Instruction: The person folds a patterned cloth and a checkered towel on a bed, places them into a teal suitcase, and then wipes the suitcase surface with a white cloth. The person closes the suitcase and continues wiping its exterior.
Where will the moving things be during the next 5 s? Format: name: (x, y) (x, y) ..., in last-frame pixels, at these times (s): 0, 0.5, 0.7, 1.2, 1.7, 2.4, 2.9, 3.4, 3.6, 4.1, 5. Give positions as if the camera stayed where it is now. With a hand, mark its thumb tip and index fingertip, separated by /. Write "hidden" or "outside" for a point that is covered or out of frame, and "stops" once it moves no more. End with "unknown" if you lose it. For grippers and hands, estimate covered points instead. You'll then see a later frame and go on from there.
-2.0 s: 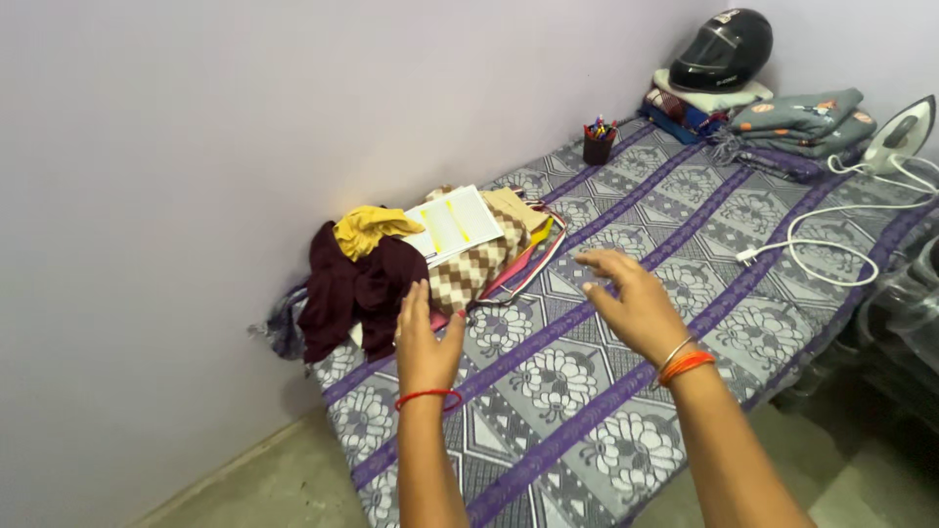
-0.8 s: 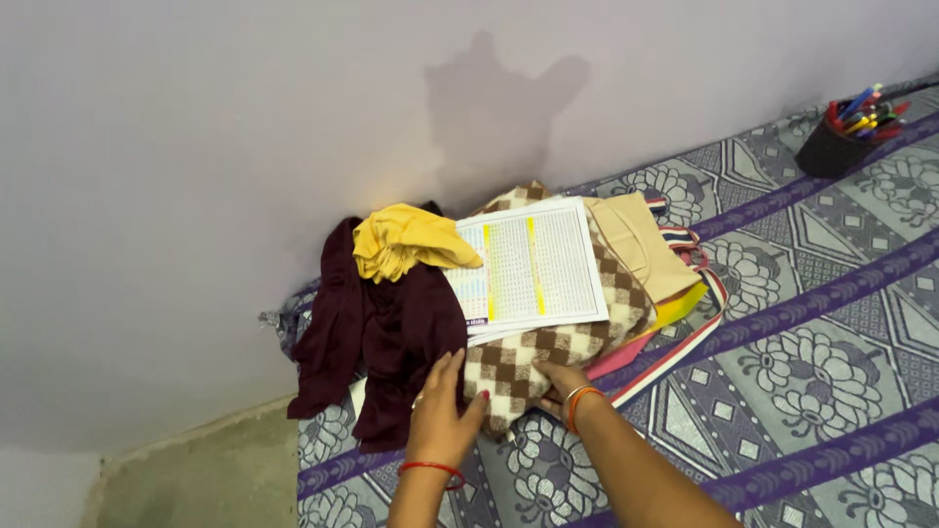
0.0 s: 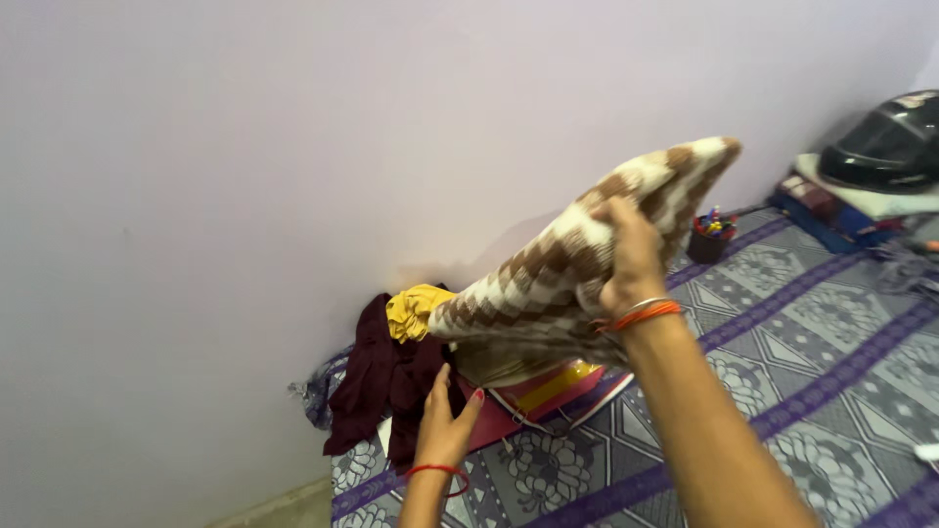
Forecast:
brown and white checkered towel: (572, 279) (760, 469) outside outside hidden hidden hidden hidden hidden hidden hidden
left hand: (478, 393)/(442, 366) (622, 371)/(602, 365) (731, 407)/(705, 366) outside unknown
right hand: (599, 214)/(599, 211) outside outside outside unknown

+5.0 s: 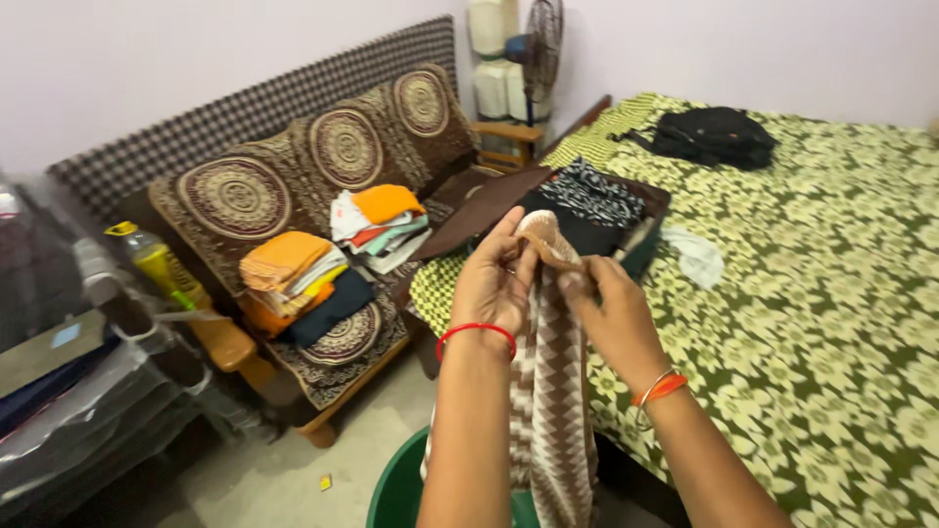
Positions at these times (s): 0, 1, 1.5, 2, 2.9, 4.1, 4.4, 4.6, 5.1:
brown and white checkered towel: (546, 374) (590, 373) (526, 454) (575, 413) (547, 403) (549, 411) (538, 381) (551, 403) (558, 435)
left hand: (512, 238)/(517, 212) (530, 197)/(535, 176) (339, 266)/(321, 254) (552, 261)/(551, 257) (562, 306)/(552, 277) (375, 154)/(350, 173) (359, 182)/(340, 181) (379, 209)/(395, 209) (499, 306)/(498, 314)
right hand: (569, 285)/(576, 269) (621, 320)/(612, 304) (593, 401)/(600, 391) (570, 263)/(563, 262) (550, 271)/(547, 267) (700, 269)/(689, 280) (663, 193)/(650, 178) (641, 207)/(623, 204) (570, 348)/(571, 337)

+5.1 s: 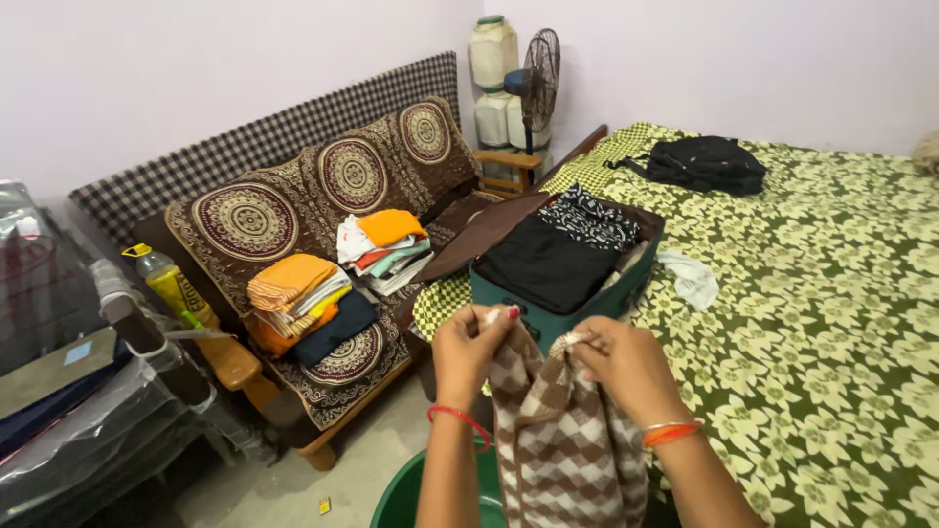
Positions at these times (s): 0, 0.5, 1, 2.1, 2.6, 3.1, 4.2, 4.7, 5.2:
brown and white checkered towel: (565, 433) (564, 447) (593, 433) (524, 377) (608, 397) (595, 349) (619, 369) (631, 400) (701, 372)
left hand: (508, 311)/(507, 320) (528, 335)/(542, 329) (567, 340)/(586, 313) (312, 199)/(335, 190) (560, 296)/(527, 246) (525, 224)/(512, 217) (447, 243)/(448, 254) (613, 229)/(603, 198) (694, 251)/(730, 211)
right hand: (574, 351)/(575, 341) (565, 351)/(593, 361) (600, 334)/(608, 325) (650, 352)/(652, 345) (614, 285)/(606, 284) (665, 313)/(659, 284) (734, 213)/(716, 235) (656, 225)/(638, 234) (732, 235)/(701, 235)

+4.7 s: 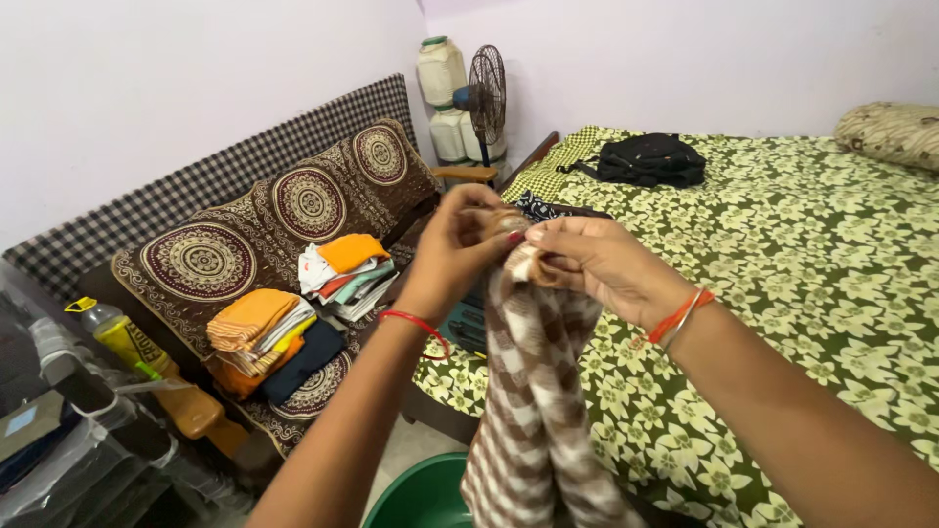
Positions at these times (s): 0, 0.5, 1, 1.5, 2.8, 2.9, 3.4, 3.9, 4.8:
brown and white checkered towel: (540, 396) (589, 363) (602, 313) (704, 223) (795, 340) (797, 335) (814, 313) (829, 330) (829, 330)
left hand: (509, 238)/(498, 209) (571, 251)/(595, 212) (548, 149)/(554, 129) (614, 101)/(614, 76) (700, 365)/(706, 363) (701, 354)/(708, 352) (756, 239)/(753, 225) (814, 314)/(814, 295) (802, 320)/(790, 301)
right hand: (539, 231)/(529, 240) (606, 233)/(585, 235) (701, 307)/(692, 281) (833, 140)/(841, 119) (892, 398)/(880, 398) (890, 389)/(874, 386) (883, 270)/(889, 252) (827, 324)/(841, 309) (842, 326)/(864, 313)

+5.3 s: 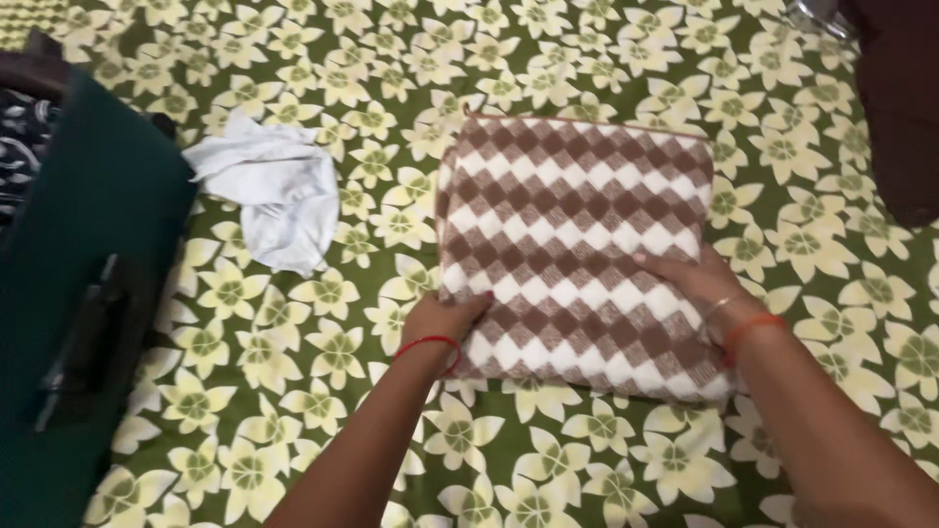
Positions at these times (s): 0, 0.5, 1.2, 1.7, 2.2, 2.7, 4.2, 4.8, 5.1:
brown and white checkered towel: (580, 257) (334, 199) outside outside outside outside hidden hidden hidden
teal suitcase: (81, 286) (81, 286) (81, 286) (81, 286) (81, 286) outside outside outside outside
left hand: (489, 300)/(451, 303) (119, 180)/(149, 159) outside outside outside outside outside outside outside
right hand: (636, 258)/(651, 233) (338, 107)/(357, 48) outside outside outside outside outside outside (42, 176)/(62, 103)

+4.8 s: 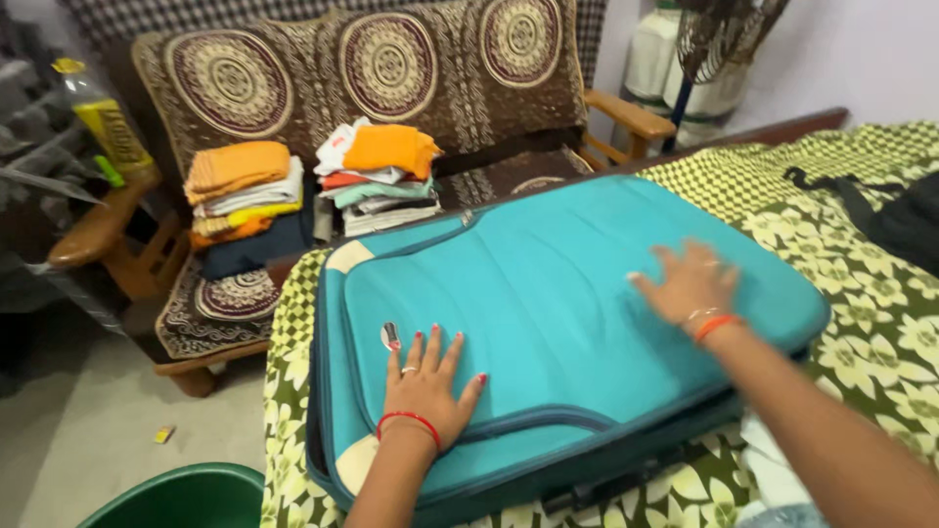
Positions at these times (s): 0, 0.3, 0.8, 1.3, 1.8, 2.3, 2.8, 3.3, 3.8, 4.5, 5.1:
left hand: (481, 378)/(456, 332) (485, 372)/(456, 327) (464, 360)/(437, 317) (384, 339)/(312, 311) (350, 344)/(307, 362) (363, 346)/(328, 315) (543, 226)/(516, 188) (547, 231)/(514, 208) (547, 233)/(508, 205) (544, 231)/(516, 202) (546, 223)/(524, 192)
right hand: (631, 281)/(656, 253) (701, 286)/(757, 259) (713, 289)/(778, 283) (642, 318)/(665, 287) (395, 399)/(401, 351) (498, 287)/(506, 257) (593, 244)/(605, 221) (539, 188)/(551, 198) (534, 191)/(542, 198) (594, 185)/(585, 190) (588, 186)/(582, 183)

